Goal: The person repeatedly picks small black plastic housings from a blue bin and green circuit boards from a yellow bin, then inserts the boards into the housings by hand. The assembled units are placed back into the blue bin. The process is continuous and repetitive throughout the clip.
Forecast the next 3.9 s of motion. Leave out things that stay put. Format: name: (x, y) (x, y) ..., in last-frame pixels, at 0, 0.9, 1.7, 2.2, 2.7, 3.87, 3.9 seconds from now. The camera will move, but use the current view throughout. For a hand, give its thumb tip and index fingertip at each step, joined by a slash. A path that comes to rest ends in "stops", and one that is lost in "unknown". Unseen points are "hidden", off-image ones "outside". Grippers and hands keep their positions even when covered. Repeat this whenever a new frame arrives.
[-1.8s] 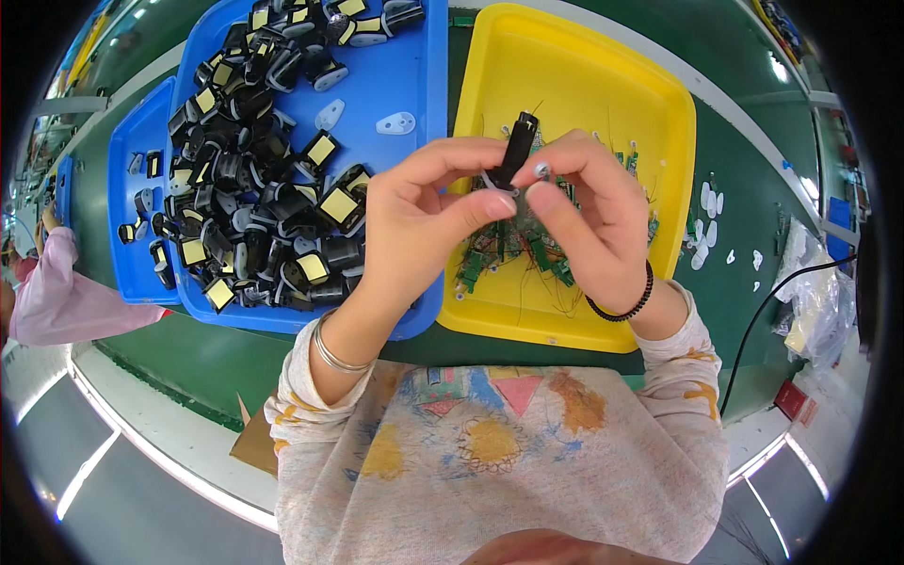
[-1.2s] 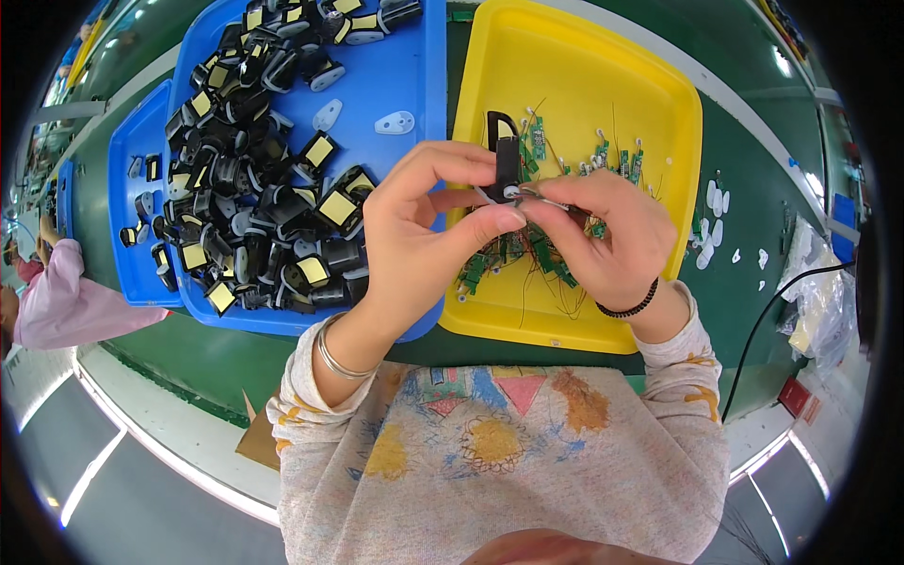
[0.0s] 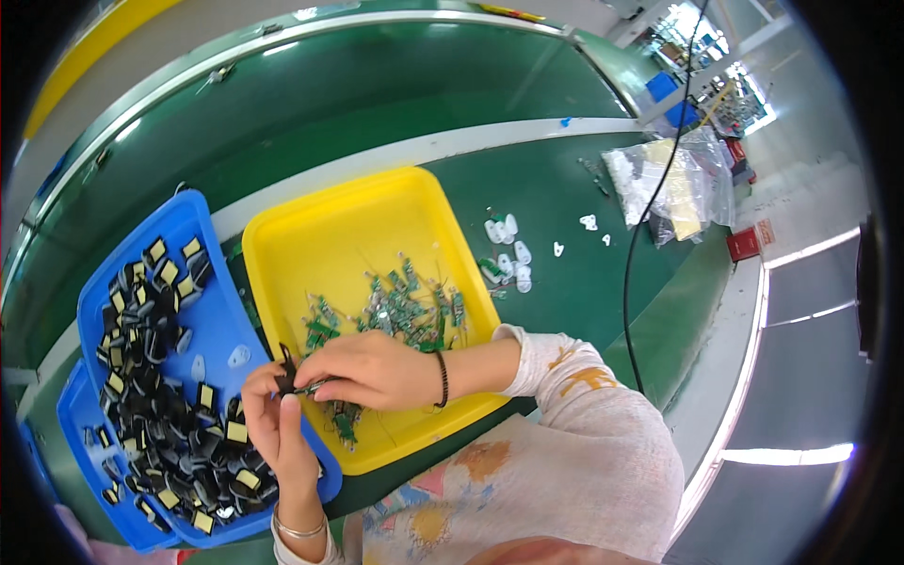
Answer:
black plastic housing with grey cap: (287, 371) (294, 372) (303, 367) (300, 368) (270, 306) hidden hidden
green circuit board with wire: (311, 386) (314, 366) (317, 367) (321, 382) (284, 312) hidden hidden
left hand: (293, 396)/(282, 384) (294, 378)/(268, 352) (318, 381)/(282, 354) (317, 388)/(287, 351) (250, 365)/(220, 353) (233, 372)/(218, 354) (238, 372)/(225, 356)
right hand: (321, 400)/(307, 382) (325, 371)/(320, 362) (327, 372)/(327, 373) (335, 383)/(336, 373) (298, 316)/(298, 305) (321, 332)/(321, 317) (320, 329)/(320, 314)

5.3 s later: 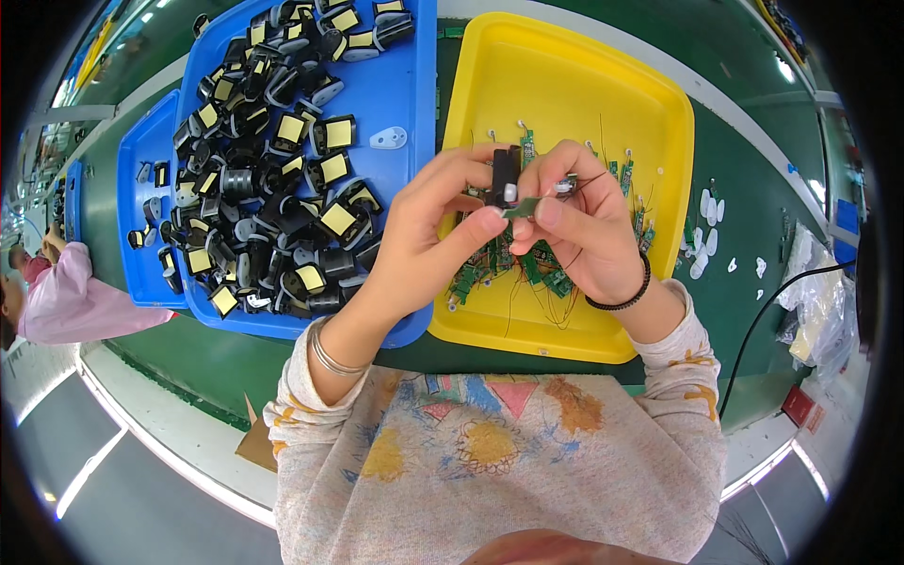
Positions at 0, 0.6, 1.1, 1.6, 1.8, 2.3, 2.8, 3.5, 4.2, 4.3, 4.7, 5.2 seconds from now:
black plastic housing with grey cap: (504, 177) (490, 170) (467, 164) (473, 163) (469, 167) (480, 171) (484, 181) (486, 193) (489, 197) (490, 198) (481, 196) (478, 200)
green circuit board with wire: (524, 208) (530, 201) (509, 203) (505, 203) (498, 205) (501, 204) (502, 216) (516, 207) (509, 210) (509, 211) (490, 222) (499, 215)
green circuit board with wire: (568, 185) (576, 249) (557, 239) (551, 239) (536, 214) (524, 151) stops
left hand: (494, 210)/(500, 175) (488, 217)/(481, 187) (482, 213)/(459, 178) (478, 206)/(465, 178) (472, 206)/(464, 182) (482, 211)/(472, 187) (482, 220)/(471, 195) (488, 211)/(465, 155) (491, 223)/(473, 166) (491, 224)/(480, 166) (473, 222)/(481, 166) (464, 212)/(481, 161)
right hand: (544, 206)/(547, 185) (561, 222)/(554, 217) (545, 228)/(534, 217) (544, 230)/(532, 214) (529, 214)/(537, 164) (509, 219)/(515, 201) (507, 224)/(510, 208) (523, 211)/(526, 195) (515, 220)/(515, 216) (511, 222)/(515, 220) (501, 233)/(516, 225) (512, 228)/(519, 223)

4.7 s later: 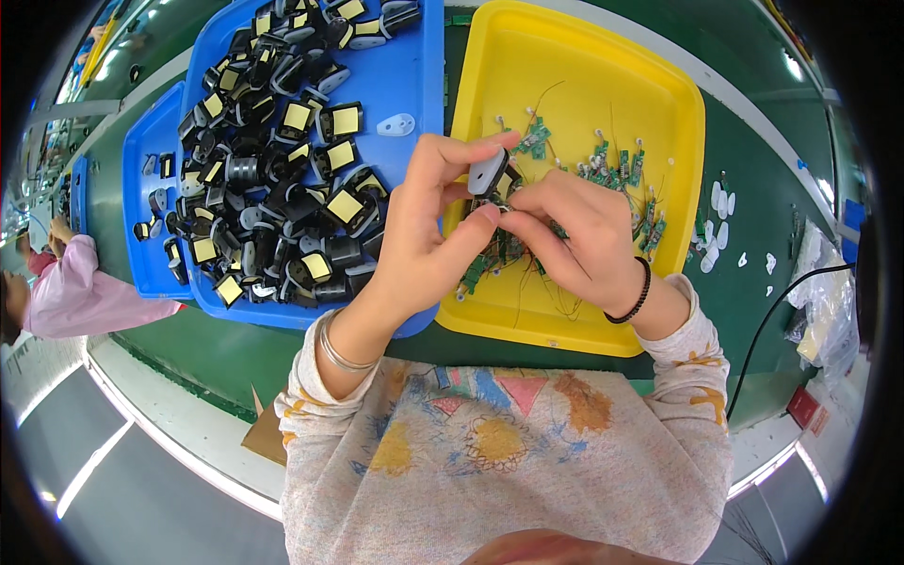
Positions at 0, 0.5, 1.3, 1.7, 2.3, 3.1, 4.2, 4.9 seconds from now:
black plastic housing with grey cap: (492, 179) (489, 183) outside outside hidden hidden hidden hidden
black plastic housing with grey cap: (342, 120) (342, 120) (344, 118) (363, 100) (492, 138) (482, 143) (491, 157) (469, 165)
green circuit board with wire: (534, 138) (534, 138) (534, 138) (534, 138) (511, 172) (524, 168) (509, 195) (525, 185)
left hand: (482, 208)/(491, 150) (473, 198)/(491, 146) (356, 140)/(335, 127) (383, 127)/(367, 113) (477, 167)/(481, 141) (488, 188)/(483, 155) (484, 196)/(490, 164) (472, 182)/(450, 137)
right hand: (511, 220)/(527, 212) (523, 214)/(529, 210) outside (559, 89)/(540, 70) (522, 181)/(525, 154) (541, 181)/(542, 166) (533, 209)/(534, 190) (535, 195)/(533, 175)

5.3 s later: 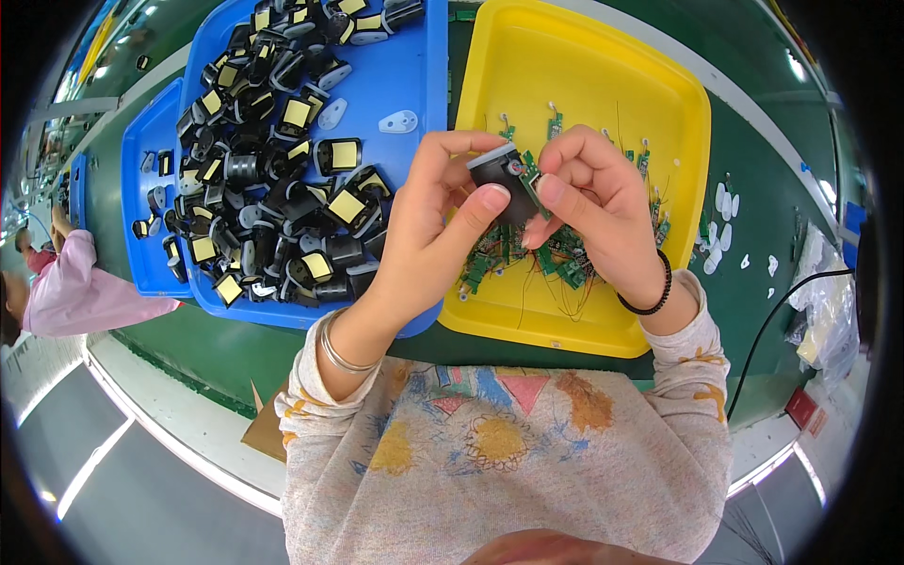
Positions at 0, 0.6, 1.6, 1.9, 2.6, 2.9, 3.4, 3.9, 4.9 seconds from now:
black plastic housing with grey cap: (504, 182) (497, 175) (491, 171) (492, 173) (487, 173) (491, 179) (492, 179) (471, 190) outside
green circuit board with wire: (534, 185) (527, 182) (515, 185) (501, 204) (499, 204) (511, 202) (511, 202) (498, 214) hidden
left hand: (502, 189)/(493, 147) (498, 182)/(476, 141) (502, 195)/(481, 138) (499, 214)/(494, 142) (490, 213)/(489, 145) (496, 210)/(493, 147) (500, 215)/(493, 146) (514, 233)/(497, 152) (376, 104)/(337, 85)
right hand: (541, 185)/(543, 176) (541, 175)/(540, 170) (519, 190)/(520, 194) (507, 213)/(524, 207) (508, 220)/(521, 208) (518, 219)/(522, 213) (518, 219)/(522, 211) (510, 233)/(507, 210) outside

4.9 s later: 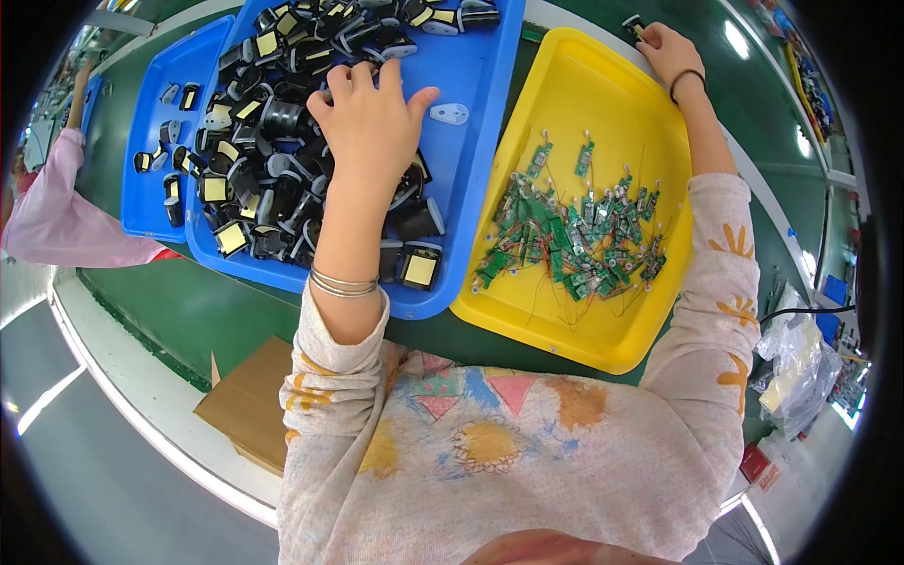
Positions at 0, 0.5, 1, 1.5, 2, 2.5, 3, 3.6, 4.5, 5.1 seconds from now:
black plastic housing with grey cap: hidden hidden (447, 76) (552, 139) (559, 166) (553, 151) (548, 156) (551, 169) (533, 175) (540, 180)
green circuit board with wire: (540, 158) (537, 158) (562, 164) (604, 175) (590, 186) (586, 181) (574, 186) (561, 206) (566, 201) (576, 198)
left hand: (424, 92)/(391, 65) (402, 94)/(382, 76) (455, 96)/(427, 63) (527, 168)/(532, 128) (547, 193)/(551, 161) (545, 189)/(544, 161) (543, 193)/(541, 160) (536, 203)/(537, 177) (533, 188)/(524, 127) (548, 208)/(535, 149)
right hand: (640, 38)/(646, 32) (553, 156)/(549, 142) (548, 171)/(553, 150) (607, 177)/(600, 148) (586, 195)/(590, 160) (587, 193)/(603, 180) (577, 201)/(589, 190) (563, 221)/(581, 206) (567, 219)/(573, 198) (575, 208)/(577, 190)

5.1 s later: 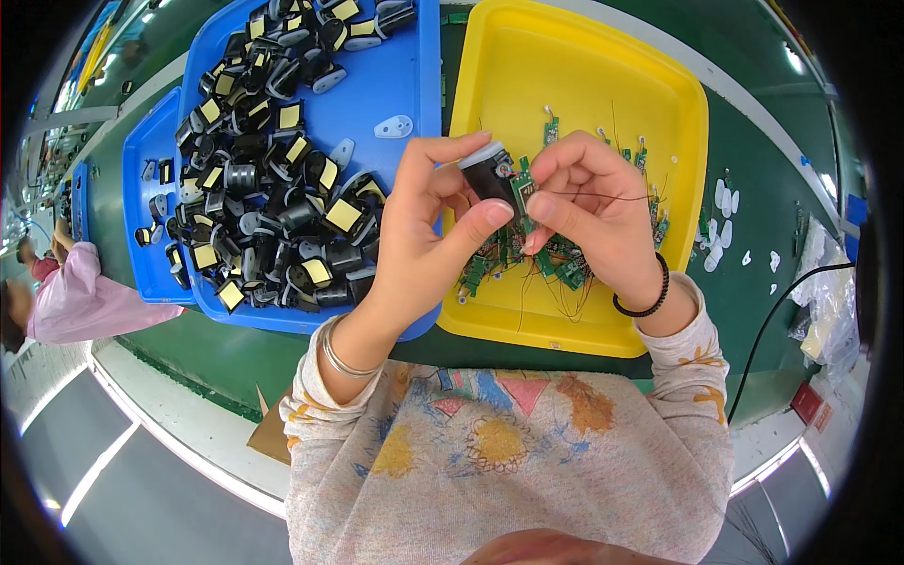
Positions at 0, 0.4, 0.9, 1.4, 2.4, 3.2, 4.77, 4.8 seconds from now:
green circuit board with wire: (524, 195) (518, 196) (504, 207) (514, 197) hidden hidden hidden hidden
black plastic housing with grey cap: (295, 151) (295, 151) (295, 151) (295, 151) (365, 107) (494, 150) (496, 182) (489, 183)
green circuit board with wire: (551, 131) (551, 131) (551, 131) (551, 131) (554, 133) (539, 188) (518, 223) (516, 223)
left hand: (505, 208)/(478, 145) (507, 212)/(483, 147) (497, 214)/(499, 146) (494, 209)/(497, 144) (381, 132)/(359, 111) (495, 210)/(483, 167) (512, 248)/(479, 204) (513, 249)/(476, 206)
right hand: (530, 203)/(530, 181) (526, 212)/(527, 197) (521, 220)/(533, 214) (520, 213)/(524, 196) (551, 137)/(576, 123) (528, 188)/(540, 177) (512, 223)/(518, 206) (510, 223)/(516, 207)

